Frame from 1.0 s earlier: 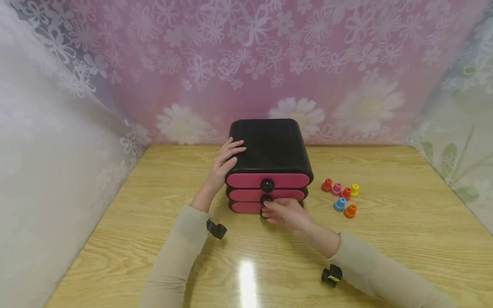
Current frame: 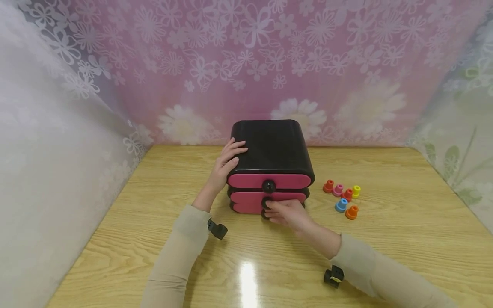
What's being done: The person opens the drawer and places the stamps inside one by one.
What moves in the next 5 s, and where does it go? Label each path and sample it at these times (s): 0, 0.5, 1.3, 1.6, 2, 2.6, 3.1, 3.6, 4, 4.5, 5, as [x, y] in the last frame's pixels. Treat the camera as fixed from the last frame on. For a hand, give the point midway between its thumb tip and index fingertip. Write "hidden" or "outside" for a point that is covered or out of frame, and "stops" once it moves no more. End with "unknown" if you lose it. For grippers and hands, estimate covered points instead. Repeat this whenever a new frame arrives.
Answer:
pink middle drawer with black knob: [268, 198] [268, 202] [269, 212] [269, 212] [269, 214] stops
right hand: [271, 206] [272, 216] [273, 237] [272, 237] [273, 238] [274, 247] [274, 250] [275, 252] [281, 263] [291, 256] [310, 226]

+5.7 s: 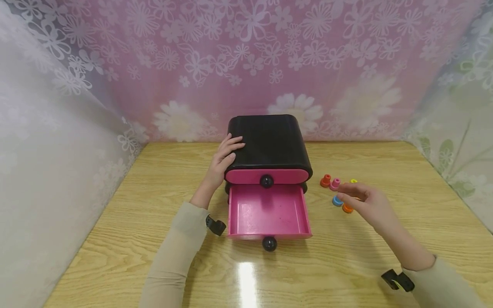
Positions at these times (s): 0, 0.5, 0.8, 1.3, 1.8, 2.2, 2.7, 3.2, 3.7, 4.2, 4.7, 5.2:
yellow stamp: [354, 181] [354, 181] [354, 181] [354, 181] [352, 185] [352, 184] [354, 181] [357, 176] [348, 181] [331, 188] [305, 195] [278, 202]
right hand: [342, 192] [357, 181] [360, 178] [360, 177] [357, 181] [357, 182] [361, 180] [364, 175] [356, 179] [339, 187] [313, 194] [285, 200]

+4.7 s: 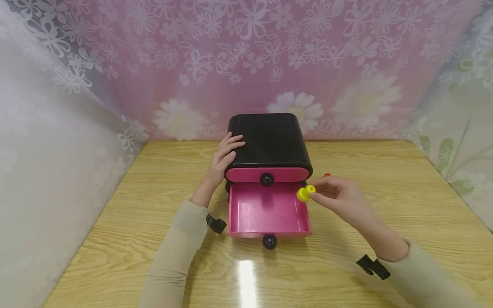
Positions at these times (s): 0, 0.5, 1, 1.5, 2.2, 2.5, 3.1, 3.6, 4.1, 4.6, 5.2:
yellow stamp: [306, 193] [278, 200] [260, 206] [252, 209] [249, 217] [248, 220] stops
right hand: [313, 192] [285, 198] [266, 205] [258, 208] [255, 216] [253, 221] [253, 223] [254, 223] [254, 223] [254, 220] [270, 212]

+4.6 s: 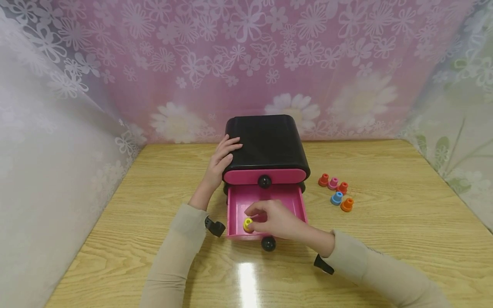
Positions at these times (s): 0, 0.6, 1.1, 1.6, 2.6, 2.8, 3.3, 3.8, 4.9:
right hand: [252, 221] [268, 213] [293, 202] [322, 192] [351, 179] [352, 177] [351, 181] [347, 184] [353, 181]

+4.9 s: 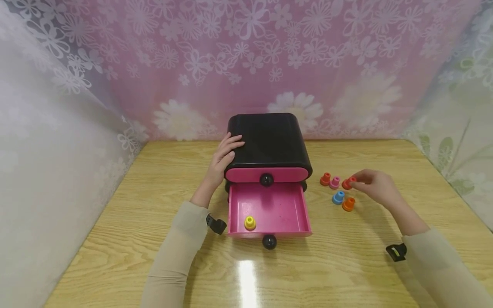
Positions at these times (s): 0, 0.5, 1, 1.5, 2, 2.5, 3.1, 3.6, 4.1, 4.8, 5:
red stamp: [349, 183] [342, 186] [333, 192] [311, 200] [283, 207] [273, 212] [273, 217] stops
right hand: [355, 181] [348, 184] [339, 191] [317, 199] [289, 208] [279, 213] [279, 216] stops

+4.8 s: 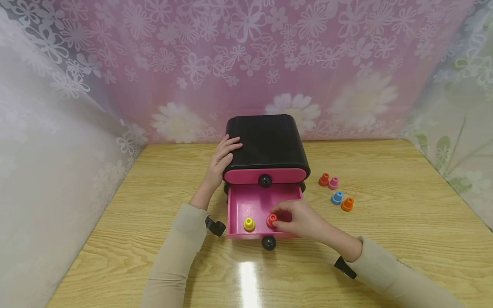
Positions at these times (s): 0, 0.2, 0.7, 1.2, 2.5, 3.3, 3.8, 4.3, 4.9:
right hand: [277, 221] [278, 220] [284, 214] [296, 208] [341, 192] [348, 190] [347, 190] [344, 192] [342, 195]

